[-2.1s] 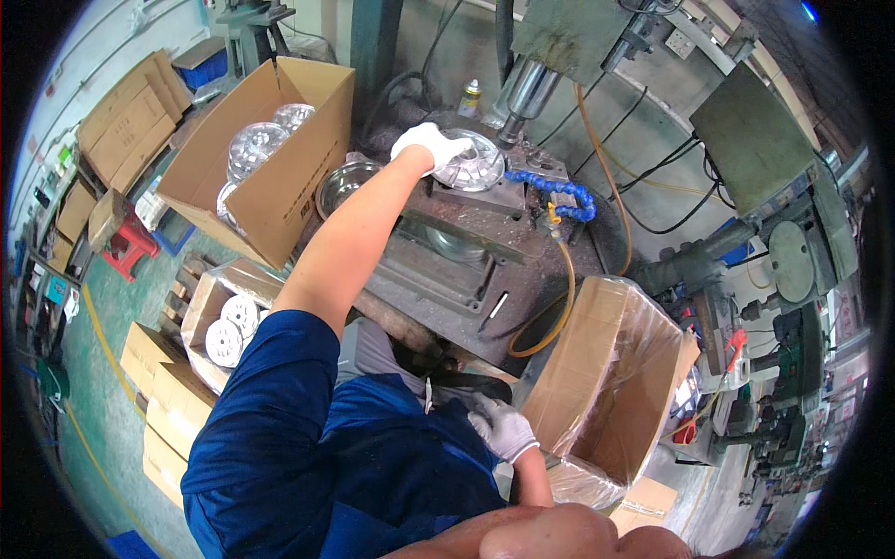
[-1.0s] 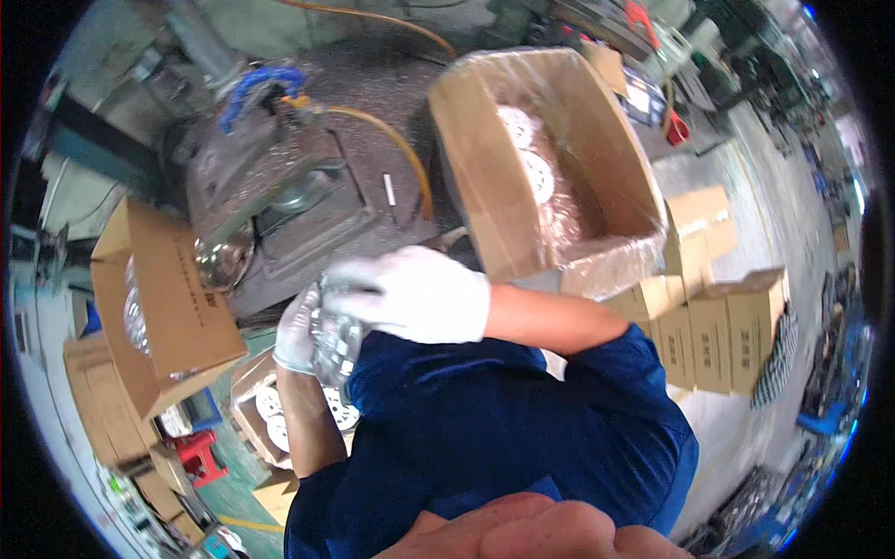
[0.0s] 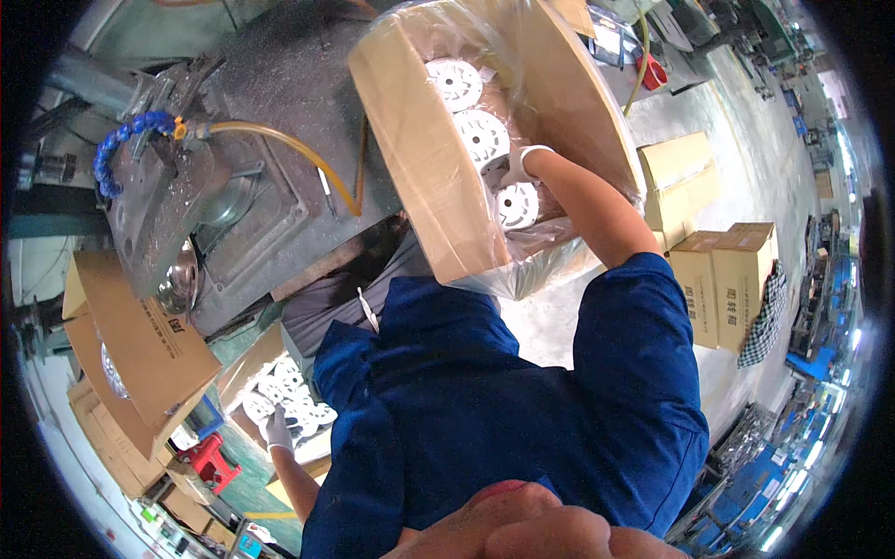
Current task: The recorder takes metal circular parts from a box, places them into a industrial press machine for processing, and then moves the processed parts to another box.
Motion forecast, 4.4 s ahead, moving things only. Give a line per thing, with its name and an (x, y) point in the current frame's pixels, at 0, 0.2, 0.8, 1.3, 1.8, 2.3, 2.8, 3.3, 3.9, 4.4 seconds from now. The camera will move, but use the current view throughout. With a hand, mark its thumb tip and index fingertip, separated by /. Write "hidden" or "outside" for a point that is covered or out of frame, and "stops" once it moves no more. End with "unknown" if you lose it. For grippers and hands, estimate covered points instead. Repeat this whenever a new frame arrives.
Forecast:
round silver metal disc: (277, 433) (277, 433) (277, 433) (277, 433) (277, 433) (277, 433) (277, 432) (275, 444) (236, 381) (229, 347)
plastic-lined cardboard box: (496, 147) (496, 147) (495, 115) (489, 107) (470, 97) stops
left hand: (275, 402)/(284, 407) (286, 403)/(294, 407) (305, 396)/(312, 397) (313, 399)/(317, 400) (298, 412)/(302, 409) (291, 424)/(303, 429) (280, 413)/(268, 439) (269, 441)/(276, 443) (236, 400)/(236, 380) (223, 333)/(191, 313)
right hand: (504, 186)/(500, 171) (500, 181)/(498, 164) (605, 184)/(596, 189) (586, 155)/(592, 150) (579, 148)/(632, 128) (396, 286)/(386, 261) (397, 291)/(390, 271) (387, 294)/(380, 274) (283, 351)/(274, 336) (251, 301)/(249, 297)

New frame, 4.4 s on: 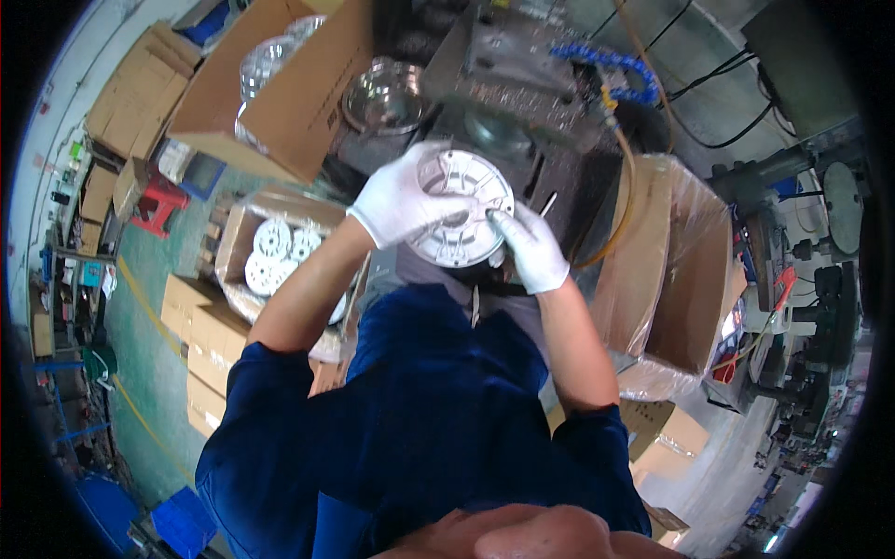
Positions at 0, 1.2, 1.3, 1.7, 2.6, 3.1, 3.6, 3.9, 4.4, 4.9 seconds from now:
round silver metal disc: (456, 208) (506, 43) (506, 44) (503, 47) (503, 46) (503, 47) (503, 46) (502, 47) (504, 47) (435, 169)
left hand: (461, 195)/(436, 147) (515, 27)/(452, 11) (514, 26)/(452, 11) (513, 30)/(457, 12) (512, 30)/(458, 14) (512, 30)/(462, 13) (513, 30)/(462, 13) (511, 31)/(461, 13) (508, 19)/(459, 12) (445, 121)/(463, 130)
right hand: (497, 212)/(484, 204) (535, 312)/(532, 308) (533, 315)/(531, 310) (540, 317)/(541, 310) (528, 316)/(535, 308) (526, 317)/(536, 307) (527, 320)/(538, 311) (528, 323)/(538, 314) (535, 330)/(544, 318) (534, 321)/(557, 282)

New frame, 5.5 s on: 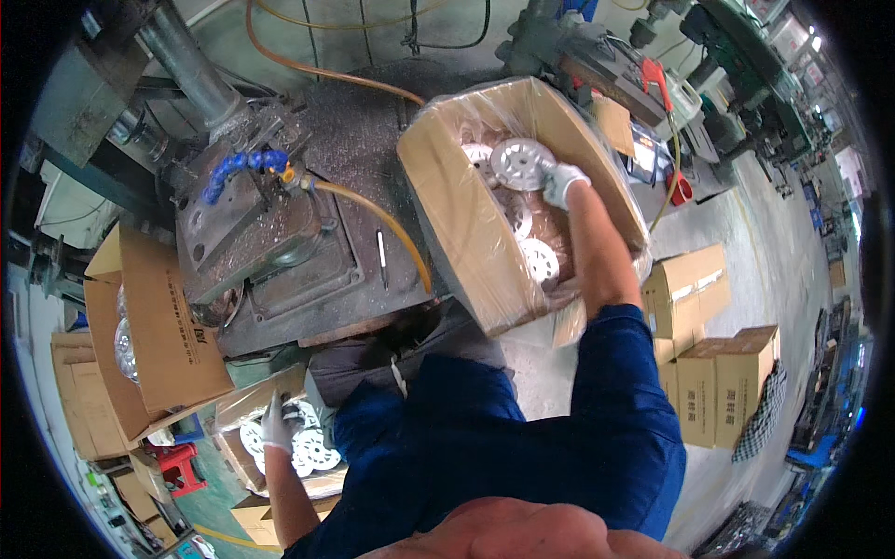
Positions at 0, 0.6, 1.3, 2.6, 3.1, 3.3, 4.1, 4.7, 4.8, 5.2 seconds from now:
round silver metal disc: (522, 164) hidden hidden hidden hidden (503, 156) stops
round silver metal disc: hidden hidden (330, 442) (292, 346) (221, 288) (204, 224) (218, 200) stops
left hand: (273, 396)/(285, 398) (308, 501)/(314, 503) (317, 437)/(315, 442) (265, 370)/(248, 345) (203, 283)/(183, 278) (190, 213)/(171, 221) (204, 190)/(186, 212) (206, 188)/(191, 208) stops
right hand: (535, 160)/(542, 171) (523, 159)/(521, 151) (438, 342)/(444, 321) (317, 326)/(314, 279) (342, 386)/(324, 340) (390, 364)/(375, 332) (418, 342)/(414, 316) (416, 355)/(407, 332) stops

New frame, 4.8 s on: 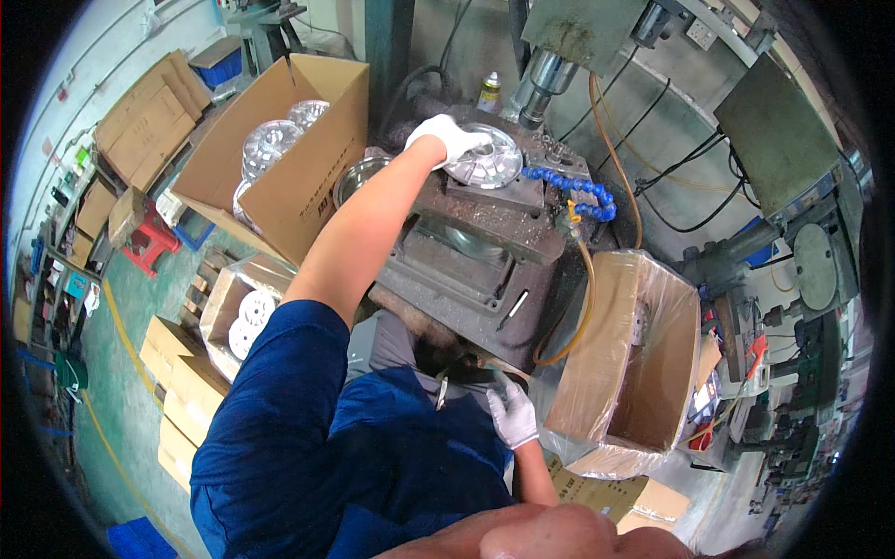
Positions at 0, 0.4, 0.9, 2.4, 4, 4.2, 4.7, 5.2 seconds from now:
round silver metal disc: (482, 155) (485, 156) (485, 158) (482, 148) (616, 364) hidden hidden hidden
left hand: (490, 144)/(449, 136) (490, 142)/(452, 137) (490, 143)/(453, 137) (446, 115)/(436, 116) (274, 351)/(269, 352) (254, 368)/(255, 367) (234, 320)/(246, 322) (248, 313)/(254, 317)
right hand: (490, 394)/(500, 374) (486, 393)/(495, 373) (488, 394)/(497, 375) (502, 413)/(514, 394) (637, 361)/(643, 366) (659, 365)/(659, 358) (547, 406)/(547, 399) (528, 398)/(532, 386)

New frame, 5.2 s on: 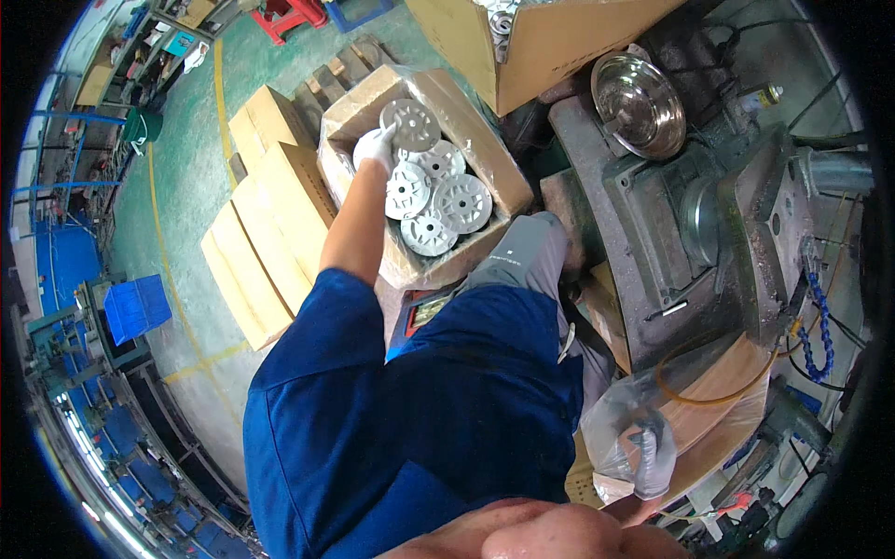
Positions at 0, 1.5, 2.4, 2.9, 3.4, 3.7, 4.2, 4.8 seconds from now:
round silver metal disc: (410, 126) (776, 208) (777, 191) stops
left hand: (395, 128)/(397, 133) (782, 196)/(765, 134) (786, 185)/(751, 130) (787, 187)/(752, 133) stops
right hand: (648, 430)/(649, 413) (644, 375)/(647, 353) (623, 389)/(620, 375) (610, 384)/(613, 368) (604, 379)/(609, 366) (606, 378)/(612, 364) (608, 383)/(612, 371) (608, 387)/(614, 374)

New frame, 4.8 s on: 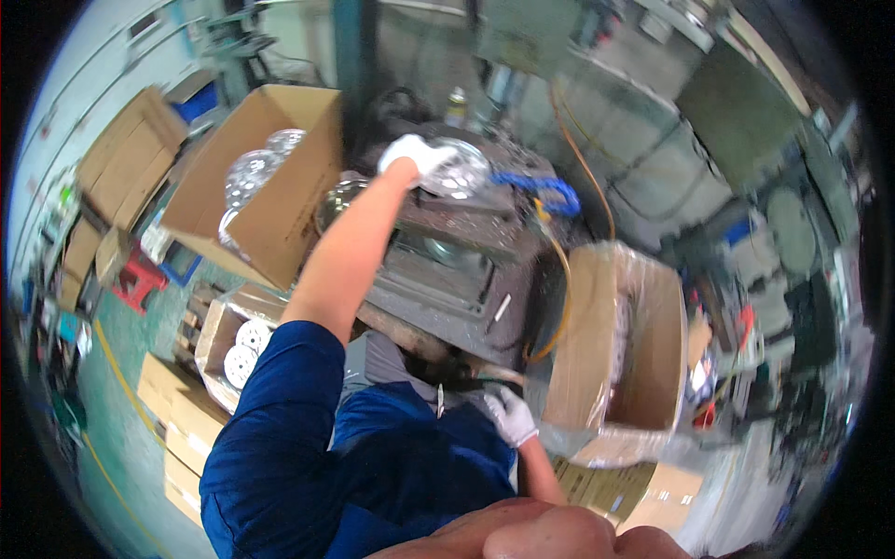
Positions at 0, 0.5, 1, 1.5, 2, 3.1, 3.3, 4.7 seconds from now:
round silver metal disc: (453, 169) (449, 163) (397, 317) (642, 370) (606, 405) hidden hidden hidden
round silver metal disc: hidden hidden hidden hidden hidden (315, 370) (318, 369) (453, 385)
left hand: (456, 155)/(422, 156) (438, 130)/(410, 133) (389, 276)/(405, 281) (345, 337)/(341, 346) (251, 393)/(247, 406) (284, 356)/(281, 367) (307, 370)/(307, 377) (457, 388)/(430, 340)
right hand: (487, 397)/(490, 387) (487, 408)/(490, 397) (485, 401)/(495, 370) (652, 366)/(658, 357) (608, 391)/(614, 387) (553, 411)/(554, 398) (538, 413)/(540, 401) (471, 412)/(470, 385)

